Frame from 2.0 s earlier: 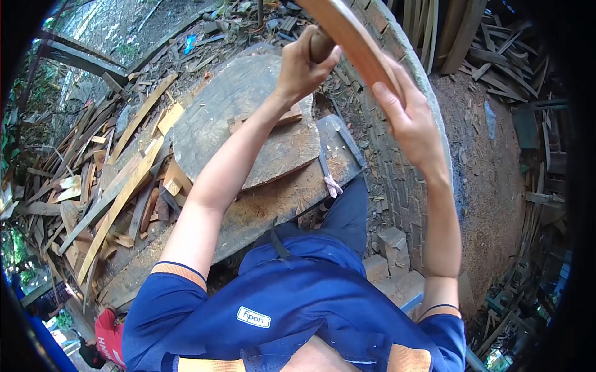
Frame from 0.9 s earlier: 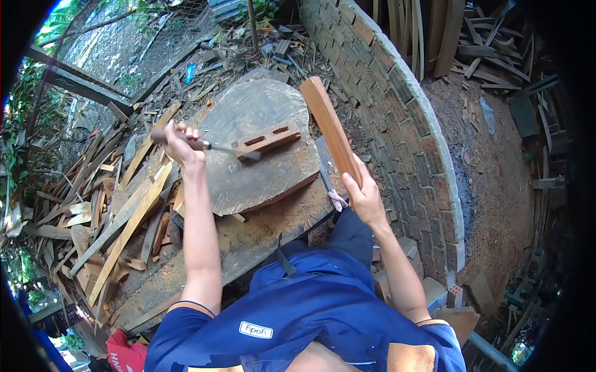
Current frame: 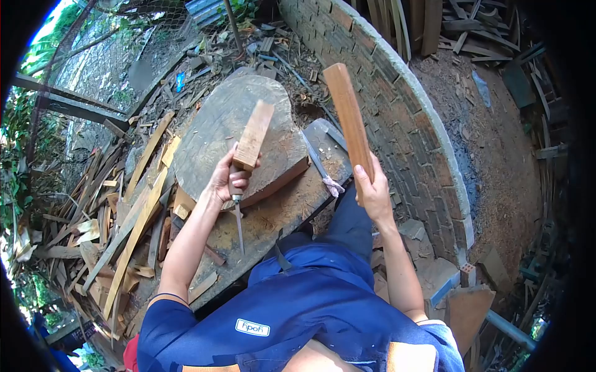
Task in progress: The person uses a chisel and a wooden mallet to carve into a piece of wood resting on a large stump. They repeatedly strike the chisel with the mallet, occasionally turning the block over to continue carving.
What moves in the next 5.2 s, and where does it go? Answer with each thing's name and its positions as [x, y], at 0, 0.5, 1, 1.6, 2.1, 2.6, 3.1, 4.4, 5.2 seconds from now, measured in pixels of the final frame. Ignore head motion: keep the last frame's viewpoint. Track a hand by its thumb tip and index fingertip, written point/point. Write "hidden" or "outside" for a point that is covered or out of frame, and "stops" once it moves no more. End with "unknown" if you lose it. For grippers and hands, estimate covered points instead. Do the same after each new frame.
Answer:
wooden-handled chisel: [237, 197] [226, 149] [223, 143] [233, 149] [231, 149] [231, 149] [223, 127] [217, 95] [246, 63]
long wooden mallet stick: [351, 126] [346, 129] [339, 134] [356, 127] [306, 120] [284, 121] [288, 116] [273, 110] [290, 6]
wood block with two mortises: [254, 135] [258, 123] [255, 118] [267, 127] [268, 127] [261, 133] [251, 143] stops
left hand: [235, 144]/[258, 154] [248, 140]/[237, 122] [248, 138]/[233, 125] [256, 142]/[243, 130] [256, 143]/[243, 131] [255, 142]/[243, 131] [250, 124]/[234, 116] [217, 69]/[219, 80] [259, 54]/[253, 56]
right hand: [359, 166]/[363, 151] [350, 166]/[355, 154] [339, 165]/[345, 159] [352, 160]/[359, 151] [318, 155]/[324, 142] [310, 150]/[314, 129] [320, 139]/[316, 131] [296, 129]/[297, 117] [301, 27]/[292, 12]

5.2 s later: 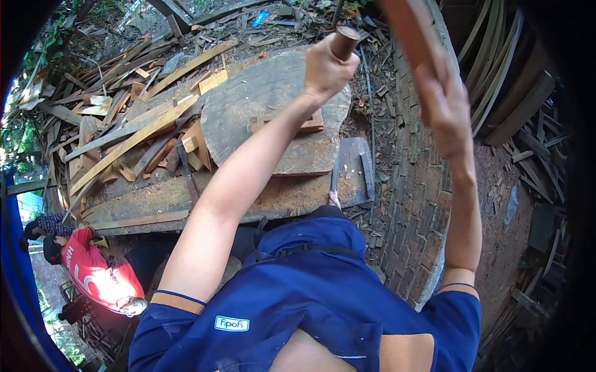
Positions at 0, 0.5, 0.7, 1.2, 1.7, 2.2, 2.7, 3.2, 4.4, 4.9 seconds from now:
wooden-handled chisel: [335, 58] [272, 77] [247, 105] [262, 85] [262, 94] [250, 87] [255, 89] [260, 91] [338, 99] [261, 71]
long wooden mallet stick: [419, 42] [391, 73] [359, 102] [366, 111] [363, 108] [361, 113] [359, 111] [361, 112] [417, 76] [346, 105]
left hand: [353, 57]/[346, 56] [283, 57]/[278, 59] [222, 80]/[220, 86] [262, 53]/[253, 62] [254, 74]/[249, 70] [219, 51]/[222, 63] [220, 76]/[209, 74] [272, 70]/[244, 72] [362, 89]/[350, 89] [257, 43]/[256, 52]
right hand: [415, 73]/[415, 46] [395, 114]/[395, 98] [366, 136]/[365, 124] [367, 147]/[368, 135] [365, 141]/[367, 132] [364, 145]/[368, 135] [361, 143]/[365, 134] [363, 145]/[368, 134] [394, 161]/[406, 124] [357, 145]/[362, 129]

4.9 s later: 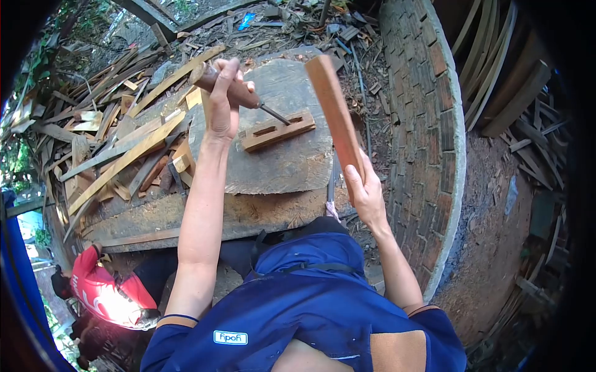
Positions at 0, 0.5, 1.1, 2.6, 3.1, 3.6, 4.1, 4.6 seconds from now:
wooden-handled chisel: [242, 95] [234, 104] [233, 117] [300, 58] [281, 61] [227, 124] [236, 108] [245, 108]
long wooden mallet stick: [338, 121] [320, 130] [315, 136] [401, 36] [363, 67] [313, 139] stops
left hand: [234, 63]/[235, 73] [185, 86]/[204, 86] [172, 98]/[199, 98] [323, 41]/[312, 39] [304, 38]/[292, 42] [188, 105]/[195, 114] [201, 92]/[213, 76] [236, 73]/[238, 80]
right hand: [351, 166]/[356, 145] [337, 169]/[342, 149] [330, 174]/[333, 155] [417, 71]/[407, 46] [382, 113]/[378, 90] [327, 174]/[328, 156] [325, 174]/[324, 160] [323, 174]/[319, 167]

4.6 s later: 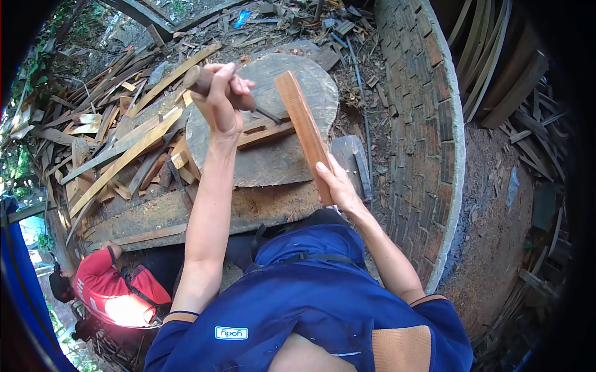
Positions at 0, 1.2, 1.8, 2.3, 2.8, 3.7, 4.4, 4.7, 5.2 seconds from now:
wooden-handled chisel: [237, 99] [224, 126] [244, 111] [250, 106] [333, 108] [332, 115] [226, 100] [233, 91] [244, 77]
long wooden mallet stick: [306, 130] [308, 131] [309, 130] [318, 123] [387, 84] [398, 123] [303, 119] stops
left hand: [228, 65]/[230, 72] [184, 126]/[195, 127] [241, 83]/[236, 91] [253, 76]/[248, 89] [357, 96]/[345, 102] [359, 99]/[343, 106] [202, 69]/[201, 82] [221, 56]/[218, 67] [255, 48]/[254, 59]
right hand: [319, 163]/[315, 157] [320, 164]/[318, 153] [324, 159]/[318, 155] [330, 153]/[323, 146] [388, 138]/[378, 130] [385, 179]/[386, 158] [324, 158]/[328, 139] stops

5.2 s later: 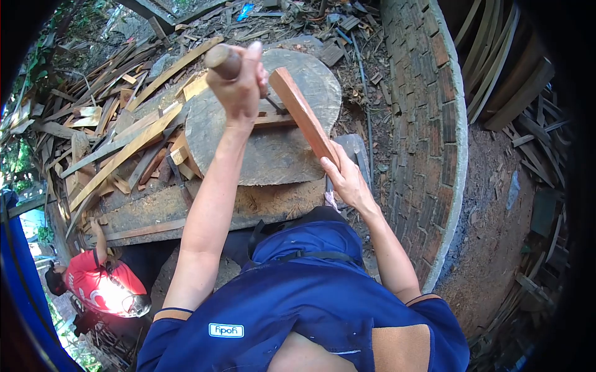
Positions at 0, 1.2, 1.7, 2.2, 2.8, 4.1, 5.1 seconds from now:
wooden-handled chisel: [244, 76] [244, 110] [218, 112] [224, 79] [253, 62] [342, 59] [233, 75]
long wooden mallet stick: [306, 119] [355, 122] [304, 120] [306, 122] [314, 121] [395, 48] [304, 123]
left hand: [257, 46]/[255, 58] [264, 84]/[258, 93] [166, 100]/[179, 106] [173, 51]/[185, 57] [211, 34]/[244, 32] [361, 56]/[354, 45] [227, 41]/[232, 59]
right hand: [325, 159]/[329, 140] [353, 178]/[364, 149] [321, 160]/[323, 145] [324, 158]/[323, 145] [327, 156]/[325, 148] [413, 109]/[404, 94] [320, 155]/[317, 152]

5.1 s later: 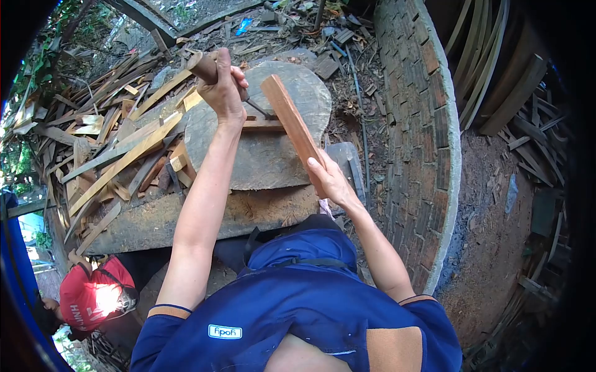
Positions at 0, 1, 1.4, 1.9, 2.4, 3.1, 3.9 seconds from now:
wooden-handled chisel: [228, 83] [304, 70] [304, 80] [209, 111] [219, 105] [211, 110] [225, 102]
long wooden mallet stick: [295, 128] [370, 59] [360, 67] [289, 133] [296, 133] [297, 133] [295, 126]
left hand: [223, 51]/[227, 68] [323, 66]/[317, 62] [321, 77]/[316, 67] [173, 92]/[187, 100] [199, 94]/[193, 88] [175, 83]/[184, 97] [230, 77]/[225, 84]
right hand: [311, 158]/[308, 156] [386, 111]/[384, 88] [363, 131]/[363, 110] [304, 166]/[304, 157] [309, 162]/[305, 166] [309, 163]/[306, 159] [309, 155]/[307, 152]

